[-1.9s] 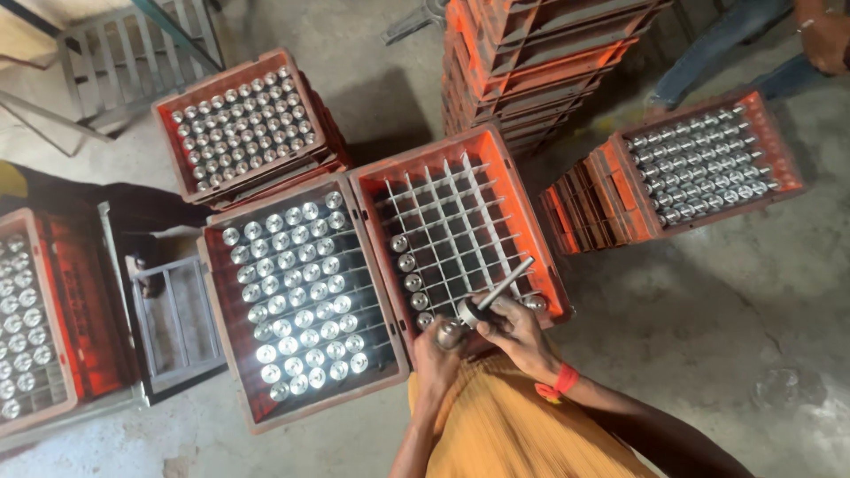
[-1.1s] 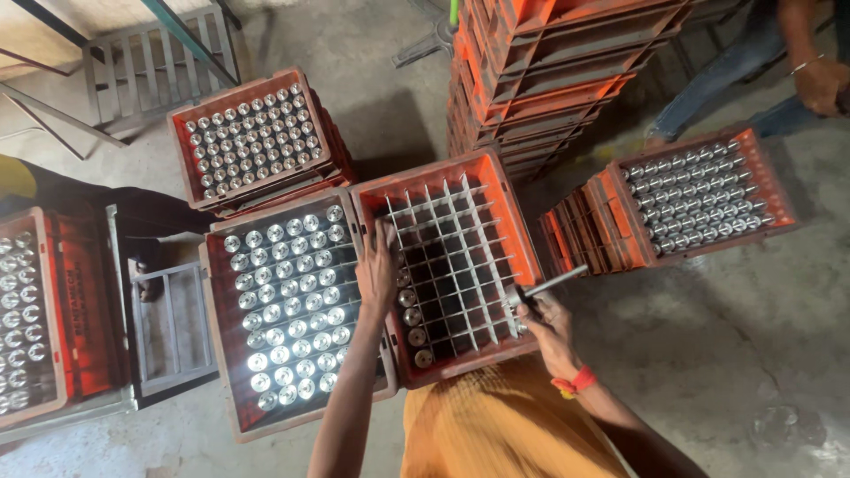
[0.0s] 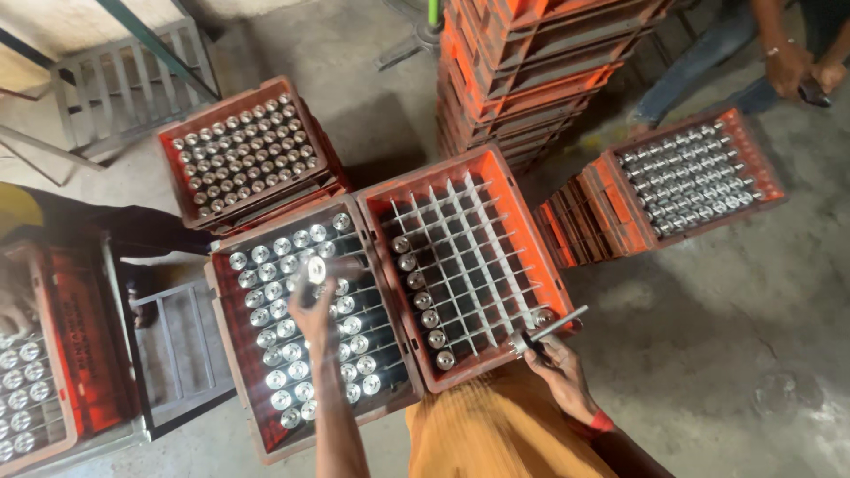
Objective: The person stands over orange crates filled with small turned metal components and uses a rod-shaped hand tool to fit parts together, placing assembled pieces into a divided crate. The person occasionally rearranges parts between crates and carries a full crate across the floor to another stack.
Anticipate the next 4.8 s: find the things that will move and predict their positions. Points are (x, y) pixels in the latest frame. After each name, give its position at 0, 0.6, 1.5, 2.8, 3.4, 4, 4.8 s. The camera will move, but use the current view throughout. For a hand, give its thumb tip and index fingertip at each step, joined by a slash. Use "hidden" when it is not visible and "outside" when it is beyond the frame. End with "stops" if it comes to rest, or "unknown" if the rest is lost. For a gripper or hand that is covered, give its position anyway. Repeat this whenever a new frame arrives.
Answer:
rod-shaped metal hand tool: (547, 328) (493, 317) (594, 269) (573, 339) (549, 329) (519, 326) (542, 291)
turned metal cylinder: (316, 271) (463, 360) (443, 294) (391, 228) stops
turned metal cylinder: (341, 222) (341, 222) (341, 222) (341, 222) (342, 228) (411, 317) (461, 328)
left hand: (339, 281)/(325, 263) (482, 360)/(465, 353) (460, 293)/(430, 282) (282, 246)/(277, 255) (335, 236)/(338, 208) (430, 314)/(421, 319) (475, 335)/(450, 315)
right hand: (525, 351)/(523, 335) (480, 357)/(472, 330) (559, 301)/(555, 269) (541, 362)/(542, 339) (524, 360)/(526, 338) (499, 359)/(501, 335) (515, 322)/(516, 300)

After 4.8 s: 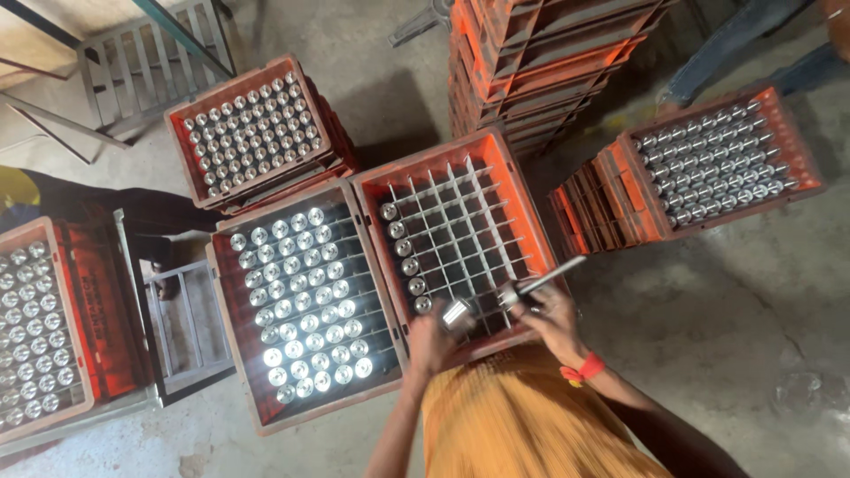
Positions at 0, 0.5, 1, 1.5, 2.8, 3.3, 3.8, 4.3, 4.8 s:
rod-shaped metal hand tool: (542, 280) (562, 294) (545, 307) (522, 322) (541, 284) (523, 303) (496, 305) (504, 317) (562, 278)
turned metal cylinder: (456, 315) (381, 194) stops
turned metal cylinder: (363, 368) (363, 368) (364, 368) (350, 378) (449, 342) stops
turned metal cylinder: (359, 348) (359, 348) (359, 348) (359, 348) (359, 348) (361, 347) (387, 329) (477, 356) (446, 321)
left hand: (471, 321)/(448, 300) (403, 250)/(401, 231) (357, 378)/(366, 360) (358, 389)/(350, 368) (449, 360)/(459, 338) (373, 349)/(355, 340) (408, 328)/(402, 327) (493, 367)/(485, 346) (451, 348)/(457, 332)
right hand: (513, 310)/(515, 288) (532, 315)/(536, 299) (519, 339)/(520, 320) (498, 357)/(499, 335) (515, 311)/(519, 302) (502, 331)/(503, 318) (480, 341)/(478, 321) (493, 359)/(486, 333) (535, 303)/(537, 291)

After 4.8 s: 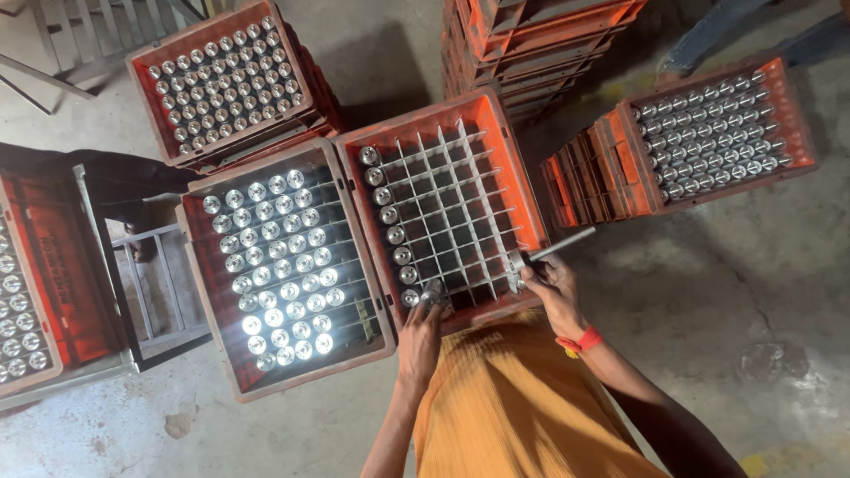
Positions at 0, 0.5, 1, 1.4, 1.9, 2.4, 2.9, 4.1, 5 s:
rod-shaped metal hand tool: (552, 248) (517, 279) (486, 274) (489, 290) (542, 247) (529, 273) (508, 279) (547, 230) (516, 279)
turned metal cylinder: (335, 296) (335, 296) (352, 291) (449, 326) (427, 269) stops
turned metal cylinder: (328, 276) (328, 276) (328, 276) (328, 276) (328, 276) (330, 276) (318, 292) (420, 250) (436, 240)
turned metal cylinder: (321, 256) (321, 256) (321, 256) (321, 256) (321, 256) (321, 256) (321, 256) (321, 256) (317, 287)
left hand: (437, 316)/(444, 301) (353, 301)/(331, 286) (392, 288)/(385, 297) (470, 339)/(465, 318) (437, 294)/(425, 266) (358, 297)/(340, 279) (328, 303)/(317, 282) (423, 287)/(423, 247) (351, 279)/(335, 273)
right hand: (523, 273)/(527, 261) (493, 308)/(493, 297) (466, 308)/(466, 289) (471, 329)/(465, 300) (510, 275)/(511, 258) (502, 299)/(503, 283) (483, 306)/(482, 288) (517, 257)/(518, 247) (490, 307)/(490, 294)

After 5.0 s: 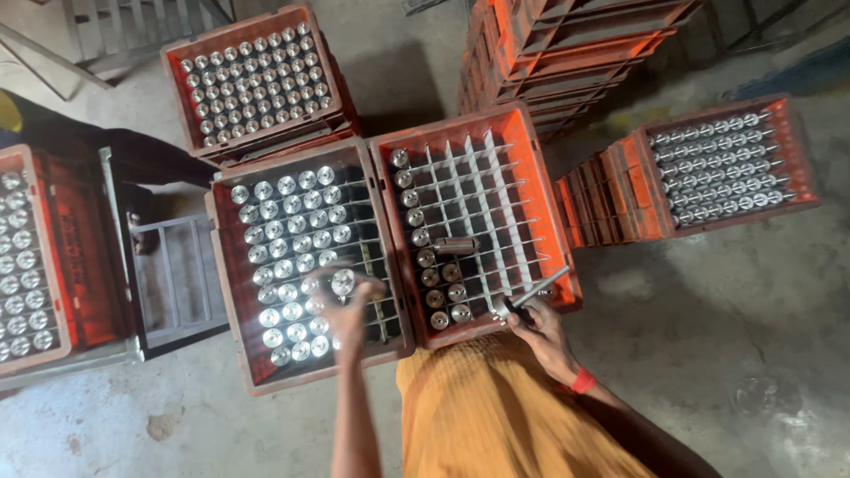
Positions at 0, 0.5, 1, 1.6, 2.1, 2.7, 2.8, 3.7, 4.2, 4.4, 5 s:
rod-shaped metal hand tool: (534, 291) (512, 281) (584, 243) (578, 277) (566, 288) (528, 290) (519, 282) (591, 248) (569, 283) (552, 286) (509, 266)
turned metal cylinder: (456, 246) (456, 246) (456, 246) (455, 236) (438, 234) stops
turned metal cylinder: (343, 283) (473, 314) (449, 256) (446, 255) stops
turned metal cylinder: (341, 234) (341, 234) (341, 234) (341, 234) (341, 237) (384, 277) (436, 298) (433, 217) stops
turned metal cylinder: (336, 214) (336, 214) (336, 214) (336, 214) (336, 214) (336, 214) (336, 214) (336, 214) (332, 216) (334, 215) (452, 305)
left hand: (374, 279)/(358, 272) (483, 322)/(469, 307) (462, 273)/(441, 248) (467, 248)/(470, 228) (360, 252)/(338, 236) (396, 272)/(394, 264) (451, 294)/(443, 291) (434, 242)/(423, 213) (347, 222)/(327, 211) (348, 215)/(326, 209) (467, 305)/(457, 298)
right hand: (508, 316)/(507, 304) (490, 315)/(487, 290) (548, 266)/(549, 255) (551, 297)/(551, 288) (538, 308)/(538, 293) (502, 316)/(500, 302) (494, 314)/(494, 294) (557, 271)/(560, 255) (538, 304)/(539, 291) (526, 308)/(527, 297) (485, 304)/(483, 281)

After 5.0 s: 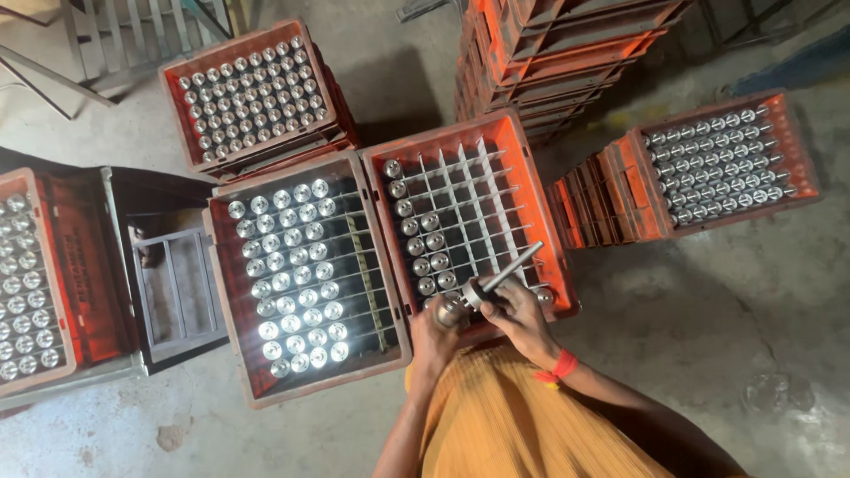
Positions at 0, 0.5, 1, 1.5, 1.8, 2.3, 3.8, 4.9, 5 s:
rod-shaped metal hand tool: (506, 271) (513, 273) (579, 266) (563, 292) (566, 307) (504, 273) (564, 298) (495, 293) (496, 297)
turned metal cylinder: (450, 312) (480, 317) (421, 204) stops
turned metal cylinder: (325, 207) (325, 207) (325, 207) (326, 208) (320, 227) (457, 317) (402, 180) stops
turned metal cylinder: (319, 187) (319, 187) (319, 187) (319, 187) (319, 187) (319, 187) (322, 186) (460, 329) (465, 329)
left hand: (466, 311)/(456, 304) (493, 325)/(478, 303) (416, 214)/(420, 199) (343, 205)/(316, 194) (337, 237)/(312, 224) (470, 319)/(455, 311) (337, 190)/(313, 175) (480, 334)/(465, 319) (488, 337)/(472, 319)
right hand: (483, 310)/(481, 286) (501, 306)/(494, 288) (552, 285)/(551, 278) (536, 311)/(535, 298) (537, 325)/(536, 311) (479, 310)/(477, 288) (534, 314)/(535, 303) (477, 330)/(473, 304) (482, 335)/(475, 308)

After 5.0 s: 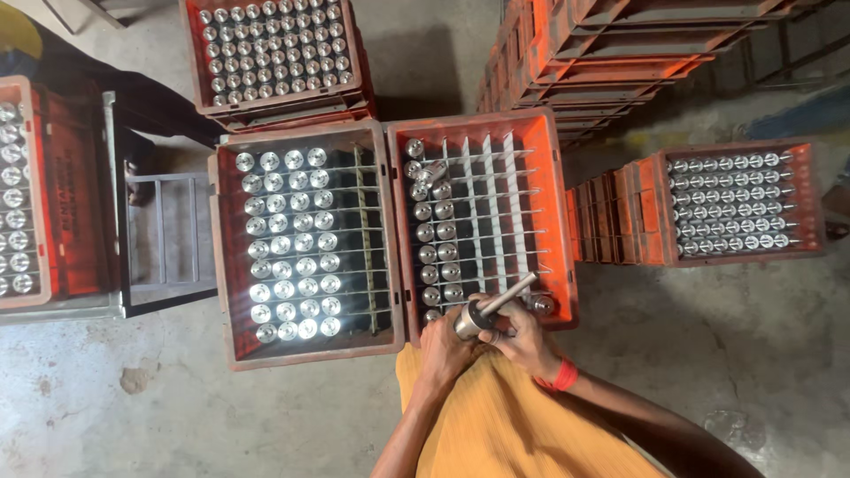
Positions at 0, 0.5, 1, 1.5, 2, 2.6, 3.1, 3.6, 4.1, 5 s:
rod-shaped metal hand tool: (502, 297) (597, 266) (578, 297) (573, 302) (599, 316) (555, 284) (522, 292) (507, 283) (517, 294) (539, 293)
turned metal cylinder: (432, 173) (432, 173) (432, 173) (432, 173) (445, 145) (434, 149) stops
turned metal cylinder: (465, 324) (434, 196) (432, 169) (442, 164) (439, 166) stops
turned metal cylinder: (329, 325) (329, 325) (329, 325) (329, 325) (329, 325) (327, 327) (325, 325) (409, 295) (476, 329) (474, 312)
left hand: (485, 336)/(471, 315) (442, 208)/(421, 187) (431, 193)/(423, 167) (451, 169)/(454, 140) (445, 151)/(440, 132) (314, 331)/(302, 322) (337, 331)/(316, 327) (421, 295)/(415, 299) (492, 343)/(482, 317) (341, 313)/(320, 294)
right hand: (482, 333)/(478, 306) (558, 282)/(562, 268) (546, 311)/(547, 296) (540, 318)/(542, 304) (563, 327)/(567, 314) (522, 304)/(526, 290) (496, 319)/(498, 302) (483, 315)/(482, 294) (497, 331)/(491, 306) (512, 312)/(511, 300)

